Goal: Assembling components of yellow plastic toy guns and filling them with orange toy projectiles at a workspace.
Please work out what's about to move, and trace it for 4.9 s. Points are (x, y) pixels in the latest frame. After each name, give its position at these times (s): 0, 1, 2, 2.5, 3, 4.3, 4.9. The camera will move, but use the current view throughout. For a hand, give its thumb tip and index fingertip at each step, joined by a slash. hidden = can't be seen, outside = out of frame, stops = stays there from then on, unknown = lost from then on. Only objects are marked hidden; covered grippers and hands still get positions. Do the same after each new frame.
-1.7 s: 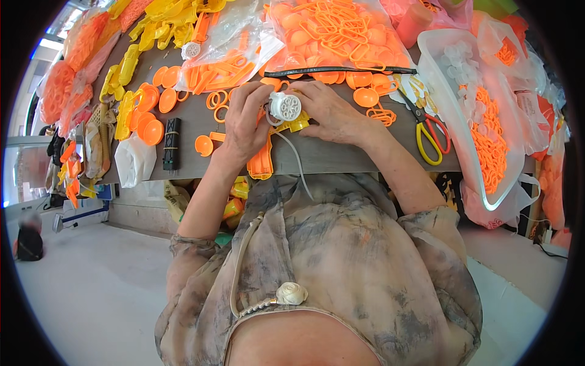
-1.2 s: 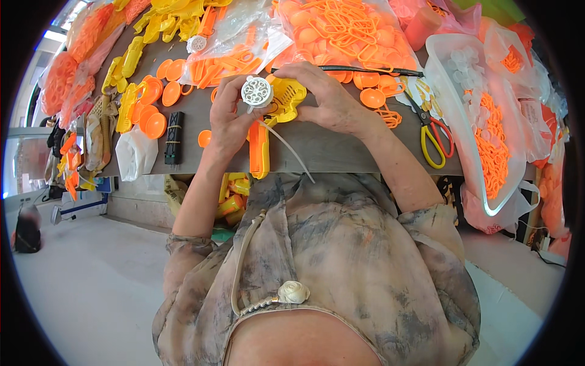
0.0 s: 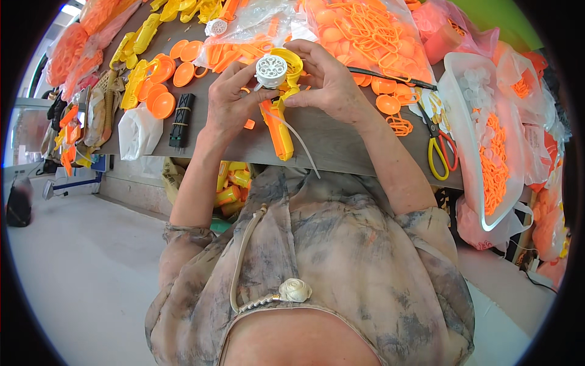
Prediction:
yellow toy gun shell with orange insert: (277, 108) (295, 124) (300, 99) (293, 103) stops
white toy motor mechanism: (271, 71) (336, 86) (331, 88) stops
thin clear tube: (300, 140) (307, 159) (316, 139) (314, 144) (320, 145) (321, 143) (318, 141)
red and yellow handled scissors: (437, 143) (437, 143) (437, 143) (435, 133) (435, 170) (350, 193) (421, 160)
left hand: (273, 95)/(267, 64) (318, 98)/(330, 73) (296, 105)/(293, 79) (311, 178)/(314, 169) (318, 168)/(328, 165) (324, 173)/(332, 163) (318, 193)/(321, 189)
right hand: (288, 104)/(286, 47) (325, 115)/(341, 69) (329, 189)/(339, 182) (446, 155)/(448, 138) (420, 186)/(441, 163) (333, 201)/(340, 182) (411, 165)/(428, 153)

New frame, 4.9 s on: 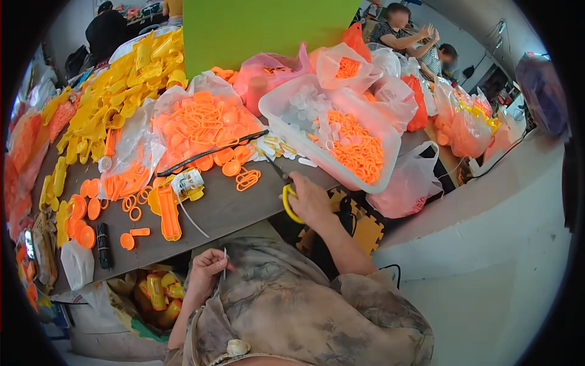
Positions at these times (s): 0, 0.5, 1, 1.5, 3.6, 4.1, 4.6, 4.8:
red and yellow handled scissors: (288, 188) (285, 169) stops
short clear tube offcut: (225, 261) (221, 255) (207, 247) (207, 248) hidden hidden hidden hidden
left hand: (225, 261)/(226, 257) (220, 256)/(220, 254) (208, 248)/(208, 247) (208, 251)/(208, 250) (72, 253)/(68, 249) (219, 269)/(213, 259) (260, 264)/(256, 251) (268, 266)/(263, 252)
right hand: (280, 197)/(288, 179) (282, 161)/(281, 146) (471, 52)/(439, 2) (449, 43)/outside (433, 28)/outside unknown

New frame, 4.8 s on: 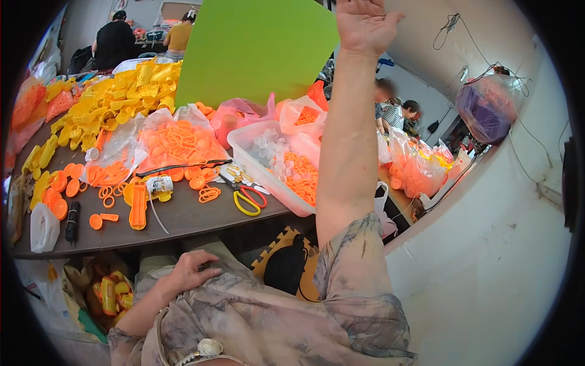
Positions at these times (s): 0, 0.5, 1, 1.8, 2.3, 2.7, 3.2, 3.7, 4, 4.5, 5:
left hand: (219, 273)/(216, 260) (212, 273)/(209, 264) (206, 271)/(204, 263) (255, 149)/(279, 126) (299, 155)/(323, 151) (277, 129)/(290, 125) (280, 142)/(296, 139) (264, 151)/(277, 141) (305, 167)/(329, 165) (260, 154)/(273, 148) (291, 164)/(310, 150)
right hand: (403, 14)/outside (390, 24)/outside (383, 34)/(339, 4) (306, 150)/(324, 130) (350, 177)/(345, 166) (385, 214)/(384, 203) (377, 205)/(373, 197) (367, 200)/(363, 192) (353, 185)/(347, 176) (363, 207)/(358, 202) (333, 178)/(337, 163)

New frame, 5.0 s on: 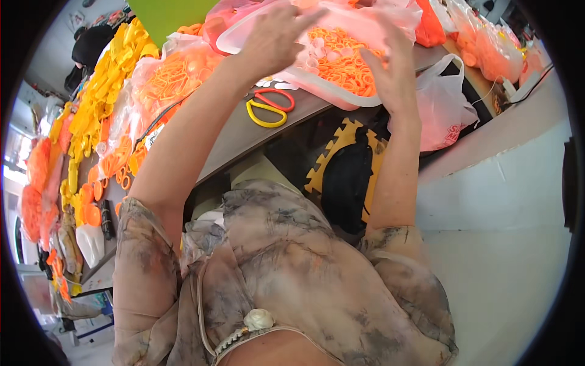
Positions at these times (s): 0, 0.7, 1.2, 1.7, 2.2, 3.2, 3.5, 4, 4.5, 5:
yellow toy gun shell with orange insert: (137, 160) (137, 160) (137, 160) (137, 160) (151, 167) (151, 161) stops
thin clear tube: (168, 173) (168, 173) (168, 173) (168, 173) (167, 169) (180, 143) (175, 146) (171, 128) (201, 136) (196, 135)
left hand: (311, 43)/(331, 15) (323, 17)/(364, 57) (308, 111)/(318, 111) (201, 212)/(202, 200) (166, 194)/(158, 188) (190, 154)/(185, 148) (184, 153)/(180, 149) (175, 134)/(172, 135) (198, 140)/(196, 135) (193, 140)/(192, 137)
right hand: (381, 51)/(381, 26) (445, 89)/(462, 93) (451, 82)/(461, 71) (202, 178)/(198, 161) (189, 179)/(188, 172) (195, 141)/(184, 134) (192, 143)/(178, 134) outside (430, 85)/(448, 76) (427, 87)/(436, 87)

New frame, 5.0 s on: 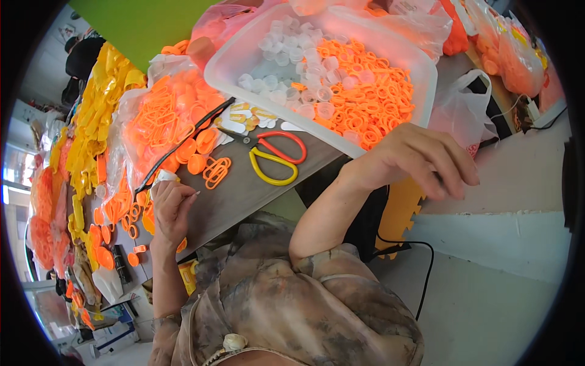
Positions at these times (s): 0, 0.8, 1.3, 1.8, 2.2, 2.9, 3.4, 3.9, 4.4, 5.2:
thin clear tube: (196, 192) (163, 210) (160, 217) (149, 220) (142, 224) (144, 230) (143, 230) (148, 229) (151, 226) (158, 219)
left hand: (193, 197)/(191, 195) (175, 211)/(171, 209) (180, 214)/(175, 212) (175, 217)/(169, 215) (172, 221)/(164, 219) (179, 231)/(169, 228) (179, 234)/(169, 229) (182, 231)/(171, 227) (177, 228)/(168, 224) (172, 219)/(167, 218)
right hand: (463, 161)/(476, 174) (176, 208)/(176, 202) (180, 206)/(179, 204) (201, 1)/outside (97, 126)/(110, 131) (122, 100)/(124, 92) (125, 114)/(120, 111) (168, 49)/(172, 44) (278, 44)/(284, 43) (300, 59)/(303, 56)

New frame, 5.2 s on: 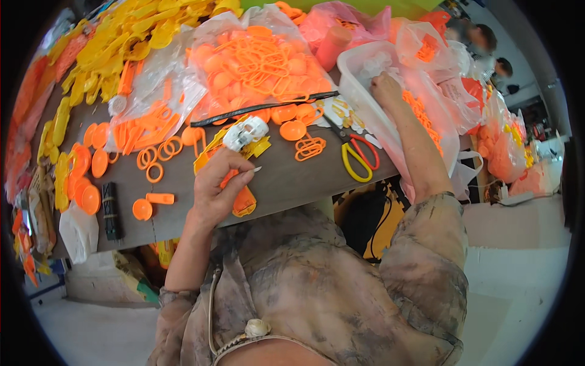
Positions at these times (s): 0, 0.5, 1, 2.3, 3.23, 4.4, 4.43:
thin clear tube: (256, 169) (260, 154) (262, 154) hidden hidden (274, 152) (273, 153)
translucent plastic cap: hidden (301, 124) (274, 150) (263, 168) (271, 187) (251, 144) (251, 144)
left hand: (251, 175)/(248, 171) (254, 161)/(251, 158) (258, 160)/(256, 156) (250, 168)/(254, 164) (269, 197)/(271, 177) (250, 159)/(252, 130) (250, 159)/(253, 131)
right hand: (374, 87)/(376, 85) (313, 122)/(304, 112) (287, 151)/(267, 134) (261, 183)/(268, 155) (276, 190)/(277, 185) (260, 142)/(257, 148) (260, 142)/(257, 149)

